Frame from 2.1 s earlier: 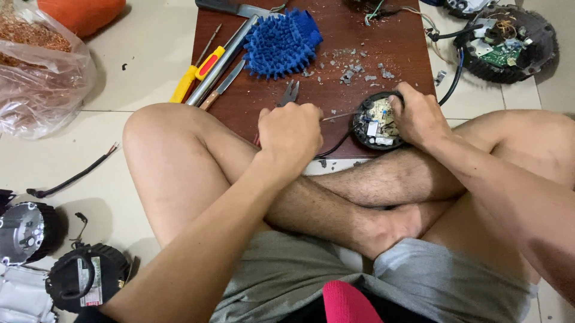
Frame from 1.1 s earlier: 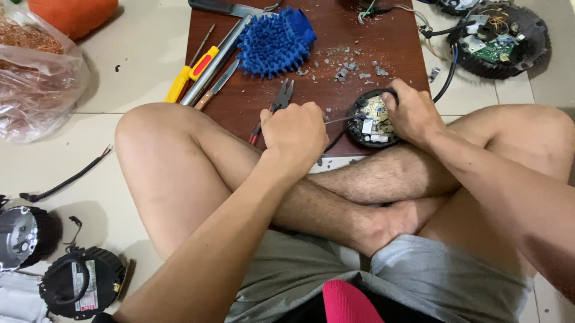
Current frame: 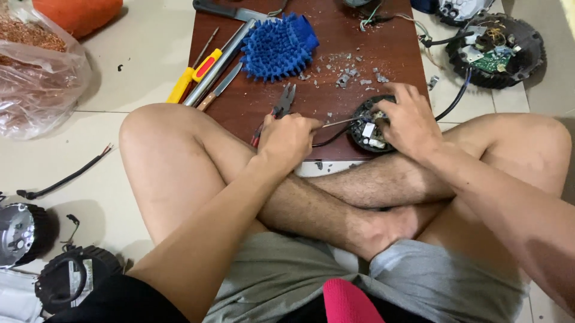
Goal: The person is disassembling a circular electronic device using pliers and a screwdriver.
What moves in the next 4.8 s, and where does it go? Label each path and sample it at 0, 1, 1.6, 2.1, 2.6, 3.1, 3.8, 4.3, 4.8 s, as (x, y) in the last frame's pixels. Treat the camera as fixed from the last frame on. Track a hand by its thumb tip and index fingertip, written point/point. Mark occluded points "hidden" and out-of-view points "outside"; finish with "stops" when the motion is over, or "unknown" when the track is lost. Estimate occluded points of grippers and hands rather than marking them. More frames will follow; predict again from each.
round black device with exposed circuit board: (377, 124) (379, 124) (376, 121) (375, 120) (376, 119) (375, 116) (389, 105) (388, 103) (384, 113)
long thin screwdriver with purple handle: (318, 127) (319, 128) (317, 131) (315, 123) (315, 125) (322, 132) (303, 101) (295, 102) (298, 105)
pliers with red and black handles: (279, 110) (279, 110) (279, 110) (279, 110) (279, 110) (279, 110) (279, 110) (292, 108) (283, 104)
left hand: (308, 133)/(318, 135) (312, 135)/(318, 137) (312, 134)/(314, 137) (309, 129)/(306, 130) (312, 132)/(309, 135) (326, 136)/(316, 147) (291, 106)/(287, 111) (290, 127)/(262, 121) (271, 120)/(264, 119)
right hand: (380, 122)/(376, 111) (380, 110)/(380, 104) (389, 95)/(388, 97) (390, 96)/(384, 99) (389, 95)/(388, 94) (389, 91)/(388, 97) (414, 79)/(413, 87) (413, 81)/(416, 88) (404, 83)/(408, 86)

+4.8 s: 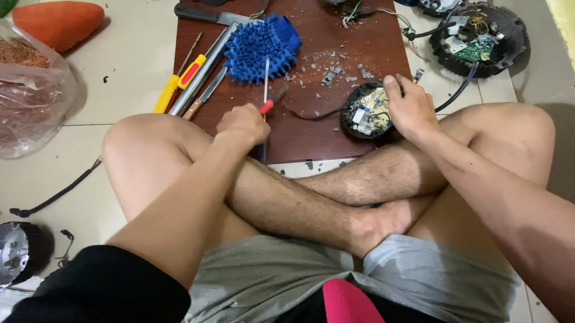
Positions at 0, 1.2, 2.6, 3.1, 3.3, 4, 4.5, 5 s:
round black device with exposed circuit board: (370, 110) (369, 117) (369, 122) (374, 114) (374, 113) (371, 114) (372, 113) (368, 116)
pliers with red and black handles: (265, 108) (331, 122) (321, 137) (338, 131) (337, 129) (339, 129) (327, 131) (331, 136)
left hand: (258, 124)/(251, 123) (319, 138)/(311, 134) (328, 150)/(324, 150) (340, 152)/(334, 159) (333, 149)/(324, 154) (335, 148)/(323, 140) (319, 147)/(314, 146) (321, 150)/(307, 148)
right hand: (387, 79)/(392, 82) (373, 84)/(372, 85) (365, 85)/(367, 101) (367, 77)/(378, 82) (372, 75)/(377, 84) (367, 79)/(373, 86) (365, 83)/(370, 82) (354, 98)/(358, 88)

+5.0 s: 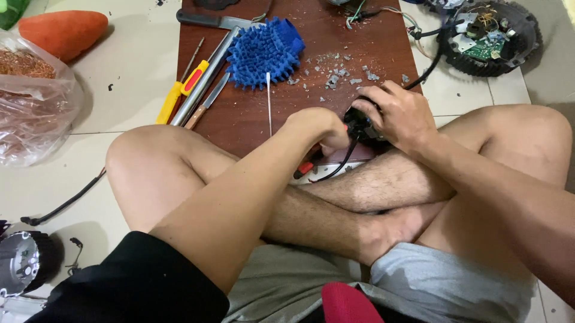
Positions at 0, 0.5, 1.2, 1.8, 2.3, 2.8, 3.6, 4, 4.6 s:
round black device with exposed circuit board: (372, 120) (378, 109) (387, 102) (387, 92) (386, 97) (388, 96) (390, 95) (387, 95) (385, 98)
long thin screwdriver with purple handle: (270, 125) (270, 125) (270, 125) (270, 125) (270, 125) (270, 125) (239, 159) (248, 128) (247, 116)
pliers with red and black handles: (334, 142) (343, 129) (324, 142) (290, 116) (296, 125) (301, 124) (290, 109) stops
left hand: (325, 156)/(310, 154) (332, 150)/(328, 144) (311, 145)/(309, 139) (291, 127)/(285, 122) (300, 135)/(282, 127) (314, 140)/(306, 125) (287, 148)/(271, 145) (289, 146)/(284, 139) (277, 121)/(257, 116)
right hand: (357, 102)/(361, 92) (371, 75)/(379, 79) (404, 70)/(411, 77) (409, 70)/(410, 63) (408, 73)/(403, 75) (413, 70)/(412, 74) (410, 70)/(407, 81) (404, 66)/(414, 73) (405, 70)/(411, 76)

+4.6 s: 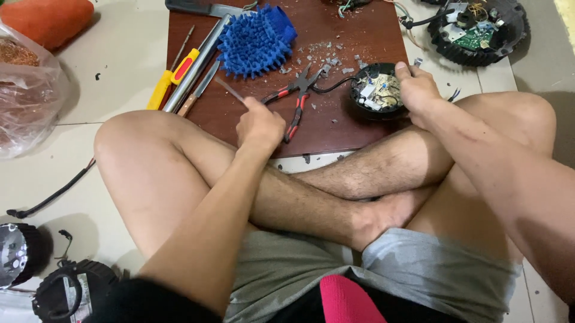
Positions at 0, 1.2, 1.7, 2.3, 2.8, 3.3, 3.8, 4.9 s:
round black device with exposed circuit board: (379, 92) (375, 105) (379, 99) (377, 95) (376, 95) (367, 98) stops
long thin screwdriver with purple handle: (244, 101) (328, 138) (321, 128) (321, 137) (319, 137) (328, 126) hidden (315, 126)
left hand: (273, 113)/(253, 108) (321, 143)/(327, 138) (318, 127)/(315, 131) (317, 137)/(317, 143) (313, 139)/(312, 143) (315, 135)/(311, 138) (340, 112)/(335, 120) (308, 129)/(308, 135)
right hand: (399, 63)/(405, 70) (380, 77)/(382, 78) (388, 70)/(394, 80) (374, 81)/(390, 60) (370, 108)/(395, 58) (378, 79)/(388, 78) (381, 73)/(383, 83) (386, 70)/(386, 80)

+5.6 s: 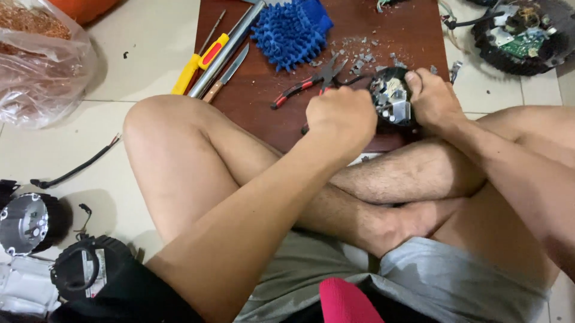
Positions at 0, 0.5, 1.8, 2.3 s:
round black device with exposed circuit board: (394, 98) (394, 115) (403, 110) (387, 116)
left hand: (357, 112)/(354, 119) (349, 130)/(334, 135) (397, 131)/(379, 97) (348, 129)/(340, 136)
right hand: (409, 74)/(406, 84) (372, 78)/(395, 93) (379, 93)/(410, 98) (373, 87)/(401, 91)

